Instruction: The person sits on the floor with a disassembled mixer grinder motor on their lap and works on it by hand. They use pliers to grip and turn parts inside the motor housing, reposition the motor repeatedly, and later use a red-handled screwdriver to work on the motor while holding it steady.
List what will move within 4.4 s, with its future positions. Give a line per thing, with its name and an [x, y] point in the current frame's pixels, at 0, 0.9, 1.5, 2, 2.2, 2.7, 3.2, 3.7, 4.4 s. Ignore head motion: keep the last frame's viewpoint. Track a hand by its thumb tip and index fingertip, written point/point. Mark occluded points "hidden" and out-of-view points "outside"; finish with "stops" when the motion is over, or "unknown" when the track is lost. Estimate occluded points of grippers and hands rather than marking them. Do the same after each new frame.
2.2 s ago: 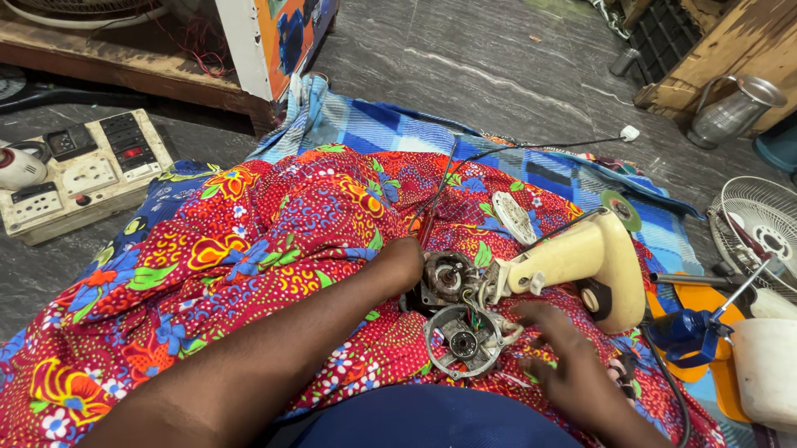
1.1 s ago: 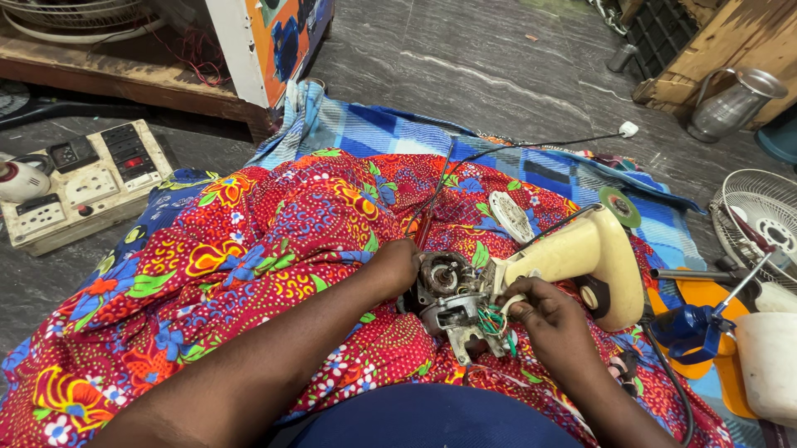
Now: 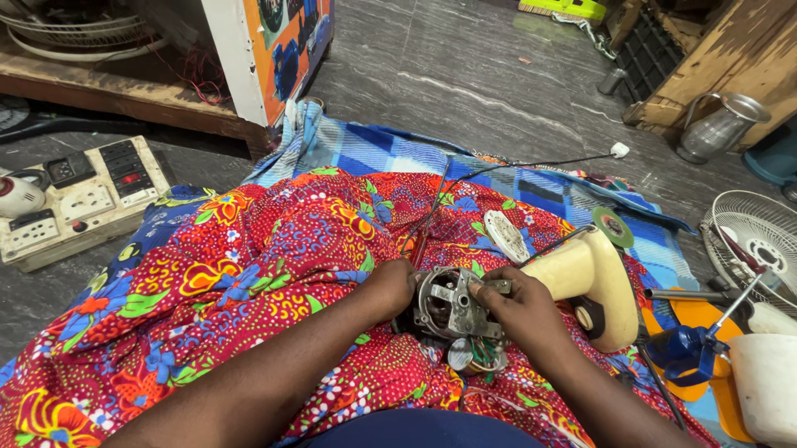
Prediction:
metal motor end cover: [453, 305] [448, 295] [443, 292] [446, 290] [445, 290] [445, 291] [442, 289] [443, 295] [448, 288]
dark fan motor body: [427, 305] [428, 316] stops
left hand: [421, 276]/[412, 283] [416, 278]/[412, 284] [410, 280]/[408, 280] [415, 280]/[413, 282] [417, 281]/[412, 282] [416, 279]/[413, 281] [414, 277]/[409, 283] [407, 280]/[407, 285] [420, 255]/[415, 267]
right hand: [473, 290]/[478, 288] [466, 273]/[472, 283] [455, 266]/[470, 275] [470, 263]/[482, 271] [461, 266]/[481, 271] [457, 265]/[480, 271] [460, 267]/[482, 284] [453, 274]/[481, 284] [453, 329]/[480, 230]

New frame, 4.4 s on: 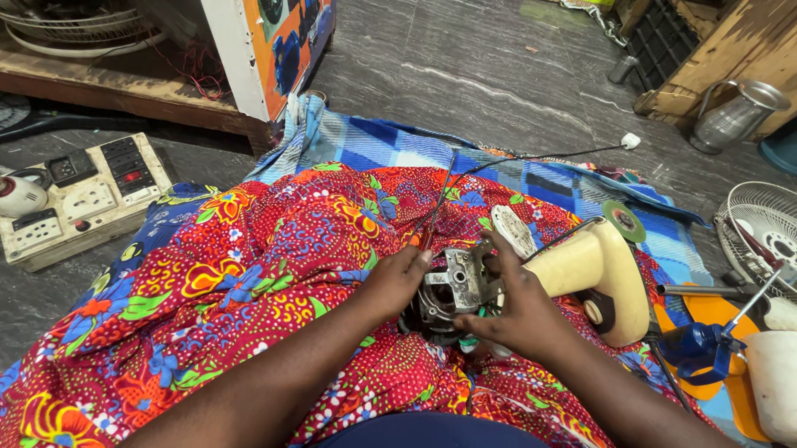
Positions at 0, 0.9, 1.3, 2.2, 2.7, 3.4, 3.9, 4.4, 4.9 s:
metal motor end cover: [455, 285] [456, 287] [453, 294] [452, 292] [452, 291] [453, 290] [446, 289] [437, 288] [433, 288]
dark fan motor body: [433, 314] [430, 314] [428, 317] [426, 313] [428, 312] [435, 307] [434, 306] [424, 305] [420, 305]
left hand: [425, 251]/[420, 263] [433, 265]/[417, 287] [433, 273]/[417, 288] [430, 267]/[418, 283] [430, 267]/[419, 284] [437, 339]/[439, 272] [432, 332]/[434, 263] [424, 335]/[428, 264] [419, 335]/[423, 266]
right hand: [460, 326]/[487, 225] [465, 324]/[479, 232] [456, 334]/[478, 249] [450, 331]/[468, 255] [448, 327]/[471, 253] [451, 334]/[466, 254] [490, 302]/[494, 262] [464, 359]/[474, 310] [470, 334]/[466, 306]

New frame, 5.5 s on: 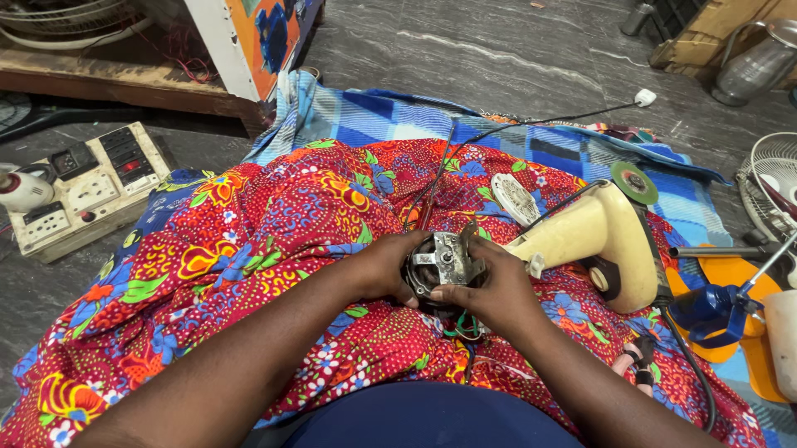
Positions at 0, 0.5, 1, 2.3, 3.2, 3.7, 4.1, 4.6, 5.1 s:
pink-handled pliers: [636, 360] [636, 360] [636, 360] [636, 360] [659, 374] [496, 324] [487, 307] [490, 317] [489, 319]
left hand: [413, 309]/[434, 240] [424, 307]/[424, 244] [427, 309]/[429, 250] [429, 249]/[425, 253] [440, 252]/[433, 235] stops
right hand: [436, 295]/[459, 242] [445, 297]/[465, 230] [447, 300]/[465, 233] [455, 297]/[481, 220] [663, 383]/[659, 371] [500, 365]/[506, 323] [493, 336]/[509, 316] [492, 352]/[503, 330] [505, 355]/[515, 333]

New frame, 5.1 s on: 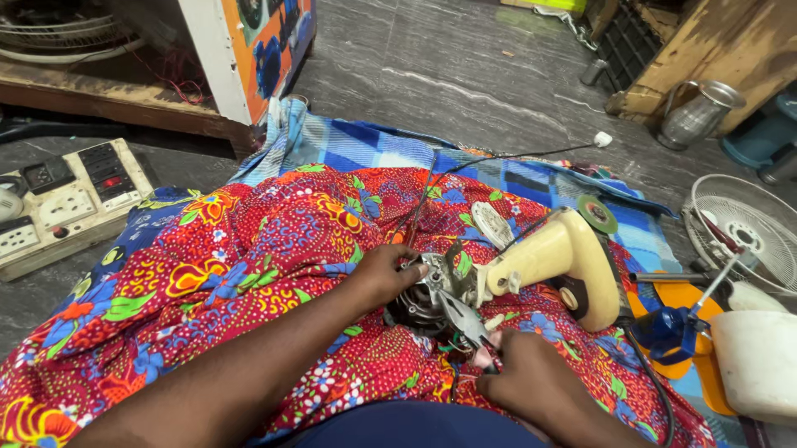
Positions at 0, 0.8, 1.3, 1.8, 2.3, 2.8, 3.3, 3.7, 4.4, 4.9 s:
dark fan motor body: [420, 310] [426, 316] [428, 317] [432, 315] [432, 318] [429, 316] [431, 313] [434, 321] [435, 317] [437, 314]
pink-handled pliers: [477, 336] [509, 347] [564, 316] [537, 312] [496, 258] [447, 225] [455, 218] [469, 208] [480, 226] [478, 227]
left hand: [424, 274]/[413, 258] [438, 277]/[436, 268] [440, 303]/[430, 235] [433, 321]/[424, 244] [443, 315]/[435, 227] [439, 260]/[437, 236] [440, 268]/[446, 249] [446, 303]/[429, 223] [439, 328]/[431, 248] [439, 328]/[432, 247]
right hand: [486, 376]/[494, 354] [509, 383]/[511, 365] [542, 361]/[541, 332] [534, 383]/[548, 337] [549, 287]/[522, 260] [528, 220]/[495, 162] [495, 172]/[526, 155] [516, 150]/[487, 147] [516, 179]/[506, 152] [510, 181]/[506, 148]

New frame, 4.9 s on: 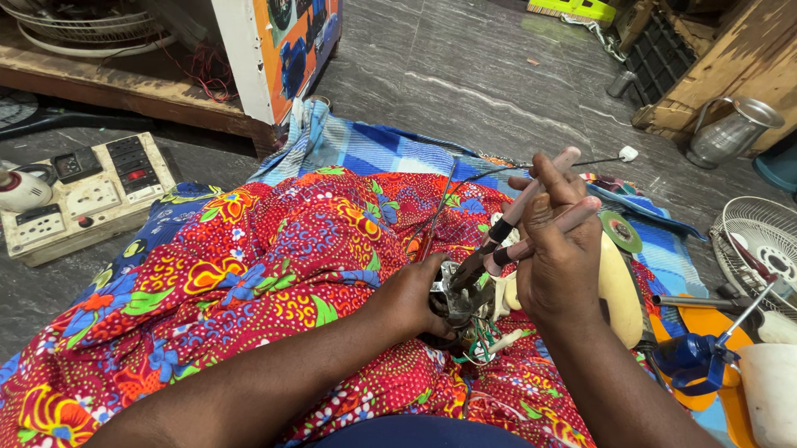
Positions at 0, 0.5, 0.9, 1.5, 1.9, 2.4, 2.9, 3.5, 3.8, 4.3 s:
pink-handled pliers: [501, 243] [475, 244] [494, 253] [501, 249] [485, 252] [489, 249] [488, 249] [540, 216] [541, 214] [519, 261]
left hand: [450, 339]/[447, 255] [448, 339]/[454, 261] [448, 345]/[446, 261] [449, 341]/[445, 256] [445, 344]/[446, 259] [446, 342]/[446, 260] [444, 342]/[443, 260] [438, 333]/[431, 255] [432, 329]/[425, 280] [436, 330]/[427, 291]
right hand: [534, 195]/[531, 160] [495, 246]/[468, 239] [511, 193]/[497, 203] [523, 191]/[512, 168] [503, 238]/[493, 236] [503, 200]/[498, 218] [496, 203]/[496, 220] [589, 131]/[563, 119] [608, 136]/[567, 129] [589, 206]/[542, 185]

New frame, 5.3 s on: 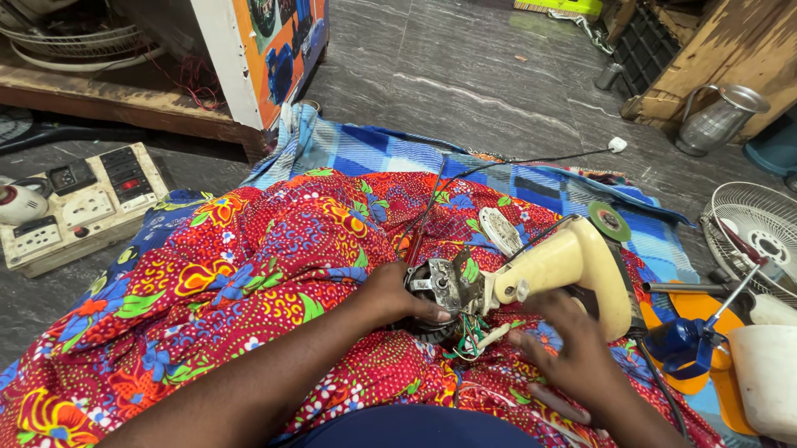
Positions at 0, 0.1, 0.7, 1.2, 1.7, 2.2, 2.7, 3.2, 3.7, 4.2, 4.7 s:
metal motor end cover: [440, 286] [440, 287] [445, 290] [470, 275] [462, 288] [443, 311] [438, 318] [437, 322] [437, 330] stops
dark fan motor body: [432, 319] [433, 318] [428, 305] [438, 291] [432, 283] [447, 284] [441, 290] [441, 295] [442, 301] stops
cream plastic fan stand: [573, 266] [573, 266] [573, 266] [588, 265] [603, 291] [603, 345] [601, 350] [604, 354] [605, 359] stops
pink-handled pliers: [568, 406] [568, 406] [568, 406] [568, 406] [568, 406] [568, 406] [568, 406] [568, 406] [568, 406] [561, 398] outside
left hand: [442, 318]/[419, 286] [442, 327]/[426, 299] [428, 335]/[421, 293] [432, 336]/[427, 265] [434, 321]/[436, 269] [425, 334]/[430, 276] [416, 334]/[425, 283] [417, 338]/[428, 281] [427, 337]/[438, 285] [432, 336]/[450, 275] [433, 335]/[452, 277]
right hand: [514, 341]/[526, 311] [490, 305]/[507, 246] [436, 337]/[443, 276] [466, 318]/[469, 268] [436, 321]/[471, 265] [434, 349]/[467, 292] [465, 352]/[467, 279] [465, 329]/[469, 275] [465, 338]/[466, 285] [559, 394]/[564, 365] [620, 447]/[622, 420]

